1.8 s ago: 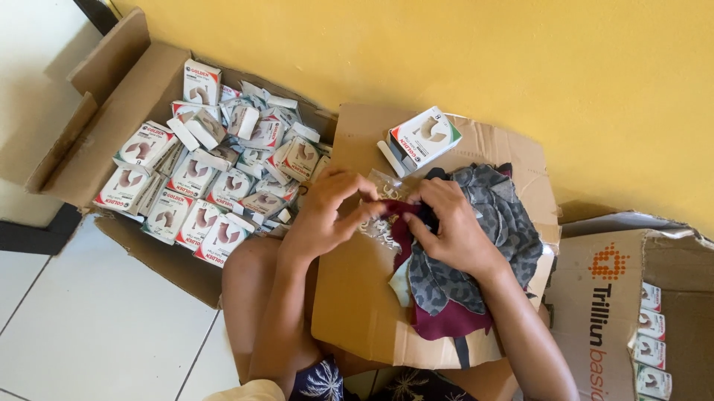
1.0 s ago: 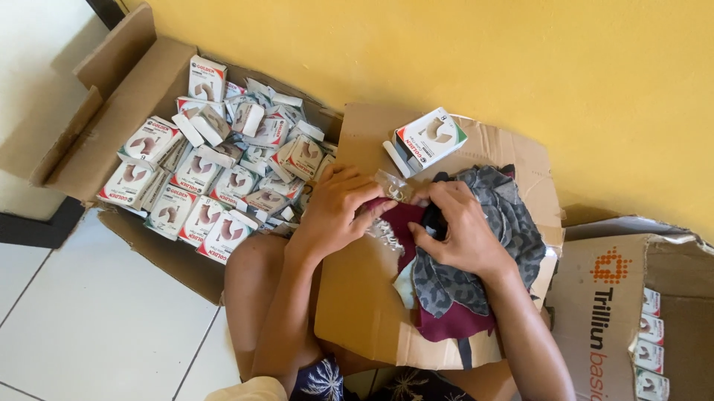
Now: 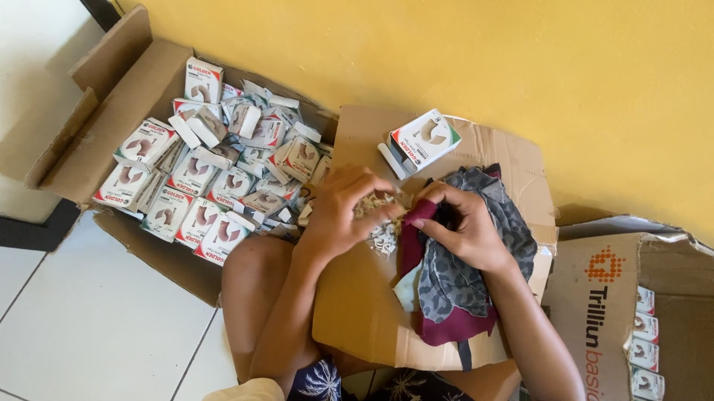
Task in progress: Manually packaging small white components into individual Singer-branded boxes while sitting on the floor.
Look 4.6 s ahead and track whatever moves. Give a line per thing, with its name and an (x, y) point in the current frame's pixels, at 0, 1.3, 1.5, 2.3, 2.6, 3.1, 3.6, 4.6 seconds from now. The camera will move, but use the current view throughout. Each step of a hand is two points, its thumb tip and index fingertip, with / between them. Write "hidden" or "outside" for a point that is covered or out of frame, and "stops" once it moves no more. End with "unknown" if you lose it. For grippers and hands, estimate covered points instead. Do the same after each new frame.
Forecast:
left hand: (402, 209)/(393, 199) (385, 235)/(375, 187) (380, 230)/(391, 186) (382, 236)/(387, 192) (382, 236)/(385, 190) (383, 235)/(387, 190) (389, 238)/(393, 195) (385, 237)/(397, 190)
right hand: (412, 222)/(418, 218) (411, 219)/(400, 218) (415, 220)/(397, 220) (412, 220)/(392, 221) (413, 219)/(396, 222) (416, 221)/(399, 222) (413, 216)/(395, 211) (403, 226)/(387, 231)

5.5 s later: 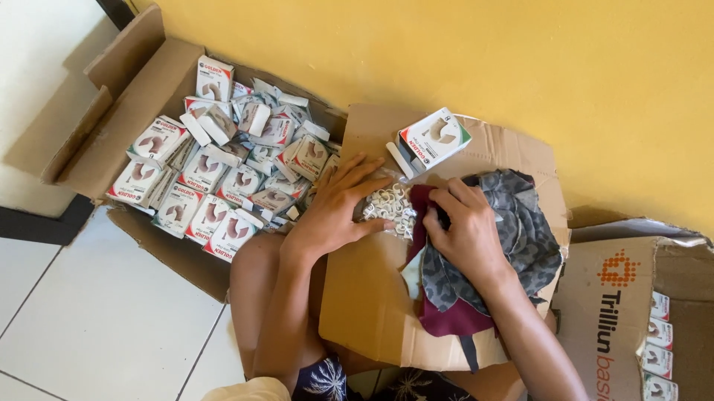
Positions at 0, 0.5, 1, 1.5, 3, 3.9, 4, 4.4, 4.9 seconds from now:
left hand: (391, 226)/(394, 183) (391, 226)/(394, 183) (392, 226)/(393, 181) (407, 201)/(399, 195) (392, 204)/(400, 185) (383, 224)/(385, 184) (383, 226)/(385, 183) (386, 229)/(390, 186) (393, 230)/(397, 186)
right hand: (433, 206)/(428, 204) (427, 206)/(423, 214) (414, 214)/(404, 204) (410, 218)/(415, 216) (414, 210)/(416, 213) (418, 226)/(413, 235) (418, 218)/(417, 223) (419, 214)/(421, 218) (424, 212)/(408, 210)

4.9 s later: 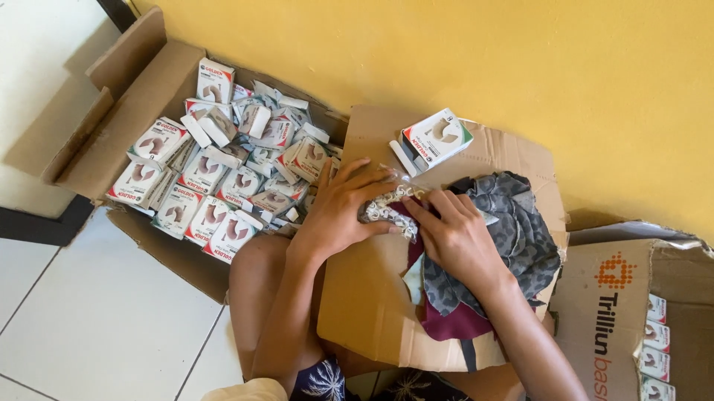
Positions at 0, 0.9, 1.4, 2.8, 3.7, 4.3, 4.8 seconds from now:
left hand: (393, 231)/(397, 187) (393, 228)/(393, 184) (392, 228)/(395, 183) (407, 230)/(407, 204) (412, 194)/(401, 206) (424, 224)/(409, 224) (426, 220)/(422, 210)
right hand: (423, 213)/(408, 211) (425, 213)/(409, 211) (427, 213)/(409, 211) (424, 212)/(413, 203) (413, 238)/(436, 239) (426, 222)/(431, 224) (420, 225)/(429, 224)

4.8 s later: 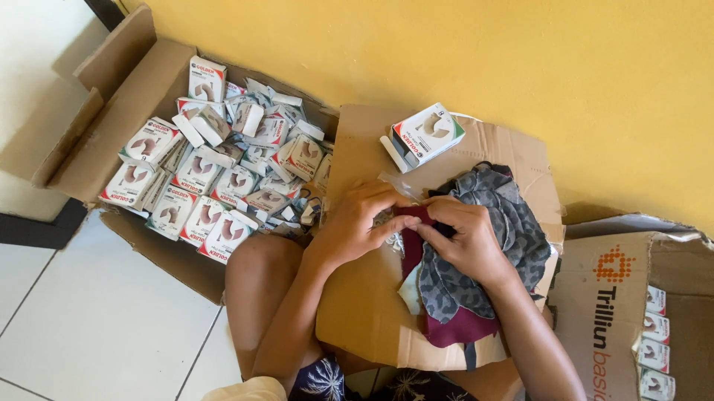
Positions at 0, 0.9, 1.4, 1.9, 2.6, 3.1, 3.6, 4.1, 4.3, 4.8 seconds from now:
left hand: (418, 219)/(415, 209) (389, 232)/(389, 189) (388, 229)/(389, 187) (405, 219)/(402, 199) (413, 210)/(404, 209) (410, 230)/(423, 199) (407, 219)/(416, 220) (415, 219)/(414, 223) (420, 219)/(412, 225) (398, 232)/(401, 187)
right hand: (413, 223)/(423, 222) (422, 212)/(419, 217) (418, 212)/(411, 214) (418, 215)/(411, 212) (417, 233)/(423, 231) (418, 226)/(425, 230) (418, 223)/(429, 229) (417, 224)/(424, 230) (415, 224)/(425, 227) (436, 202)/(435, 212)

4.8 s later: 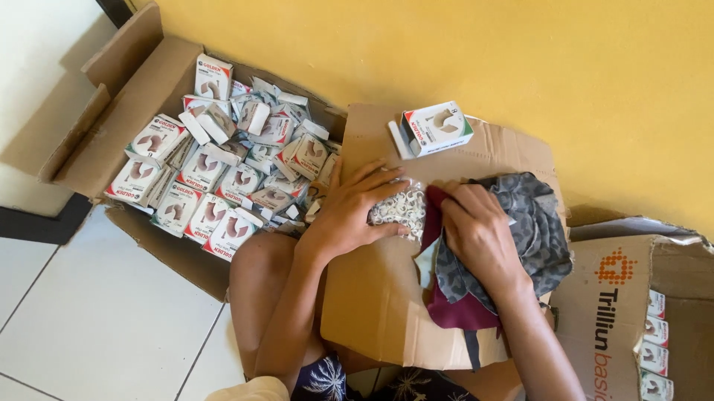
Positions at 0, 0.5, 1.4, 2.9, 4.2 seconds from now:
left hand: (406, 231)/(410, 186) (402, 234)/(410, 185) (404, 235)/(407, 185) (410, 208)/(403, 195) (392, 222)/(392, 190)
right hand: (445, 202)/(443, 212) (426, 226)/(428, 235) (427, 206)/(419, 188) (422, 216)/(415, 220) (445, 198)/(440, 199)

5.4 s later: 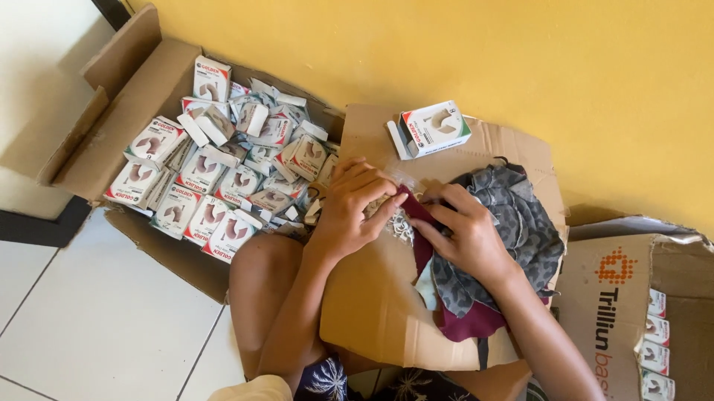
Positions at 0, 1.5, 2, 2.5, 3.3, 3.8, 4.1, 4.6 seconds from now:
left hand: (403, 197)/(397, 201) (396, 229)/(397, 184) (395, 220)/(396, 184) (394, 225)/(397, 182) (403, 218)/(400, 202) (410, 192)/(401, 188) (403, 206)/(399, 199) (393, 228)/(393, 182)
right hand: (415, 218)/(424, 216) (413, 222)/(412, 220) (410, 206)/(407, 213) (410, 199)/(404, 202) (410, 215)/(406, 207) (409, 223)/(421, 219) (414, 215)/(416, 217) (411, 203)/(413, 200)

